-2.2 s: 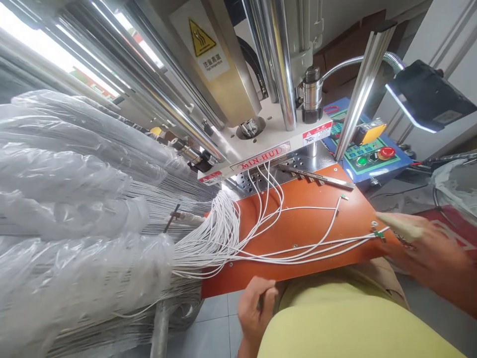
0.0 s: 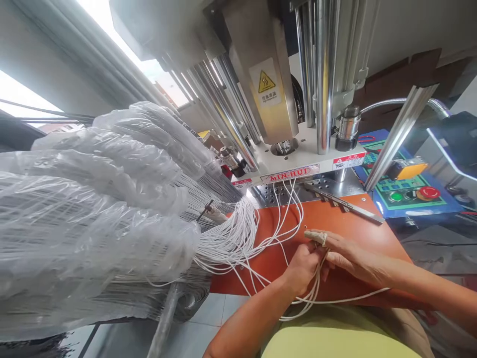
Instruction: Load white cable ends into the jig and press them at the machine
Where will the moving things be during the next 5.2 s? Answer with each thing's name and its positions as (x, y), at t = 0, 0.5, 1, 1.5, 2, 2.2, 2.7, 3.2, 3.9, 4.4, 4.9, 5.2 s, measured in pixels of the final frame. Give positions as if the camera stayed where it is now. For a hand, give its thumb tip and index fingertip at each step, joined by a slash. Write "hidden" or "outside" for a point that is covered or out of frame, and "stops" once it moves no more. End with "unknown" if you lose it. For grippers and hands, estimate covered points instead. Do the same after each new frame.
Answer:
metal jig bar: (343, 203) (334, 198) (335, 218) (337, 218) (332, 217) (334, 221) (334, 220) (334, 220) (337, 219) (334, 216) stops
bunch of white cables with green ends: (313, 283) (303, 274) (308, 268) (314, 265) (319, 268) (314, 268) (308, 266) (309, 270) (310, 270) (308, 260) stops
left hand: (328, 242)/(334, 255) (322, 234)/(318, 234) (334, 233)/(332, 238) (350, 238)/(332, 237) (345, 236)/(328, 236) (338, 229)/(330, 234) (317, 219)/(314, 217) (322, 232)/(330, 230) (322, 232)/(333, 230) (317, 218)/(319, 216) (315, 213)/(317, 206) (319, 216)/(316, 213)
right hand: (327, 259)/(307, 236) (358, 207)/(349, 208) (349, 238)/(333, 220) (348, 234)/(334, 216) (345, 237)/(333, 216) (338, 243)/(332, 220) unknown

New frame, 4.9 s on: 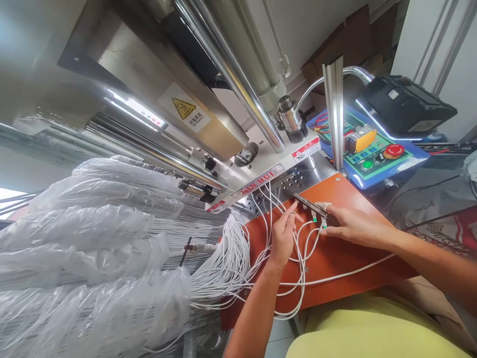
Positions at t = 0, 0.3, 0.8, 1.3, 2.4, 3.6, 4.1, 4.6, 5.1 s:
left hand: (294, 215)/(296, 205) (300, 215)/(298, 212) (307, 217)/(309, 216) (306, 215)/(308, 214) (293, 212)/(296, 208) (298, 207)/(301, 207) (297, 207)/(301, 207) (297, 207)/(301, 207) (301, 208)/(301, 210)
right hand: (322, 231)/(313, 212) (322, 231)/(313, 212) (322, 230)/(313, 210) (321, 230)/(315, 214) (322, 230)/(321, 218) stops

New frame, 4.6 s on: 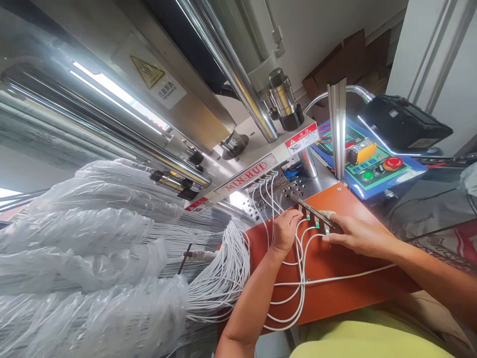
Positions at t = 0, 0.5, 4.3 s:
metal jig bar: (317, 215) hidden (331, 236)
bunch of white cables with green ends: (302, 268) (301, 270) (296, 286)
left hand: (300, 215)/(303, 215) (303, 217)/(303, 218) (303, 226)/(305, 208)

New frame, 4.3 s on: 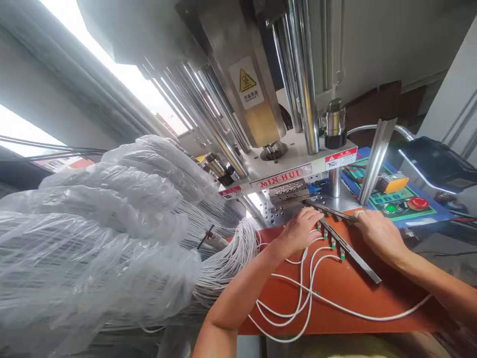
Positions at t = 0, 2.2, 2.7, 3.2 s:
bunch of white cables with green ends: (306, 290) (287, 230) stops
left hand: (321, 235)/(327, 219) (274, 191)/(276, 186) (267, 198)/(273, 195) (269, 198)/(276, 194)

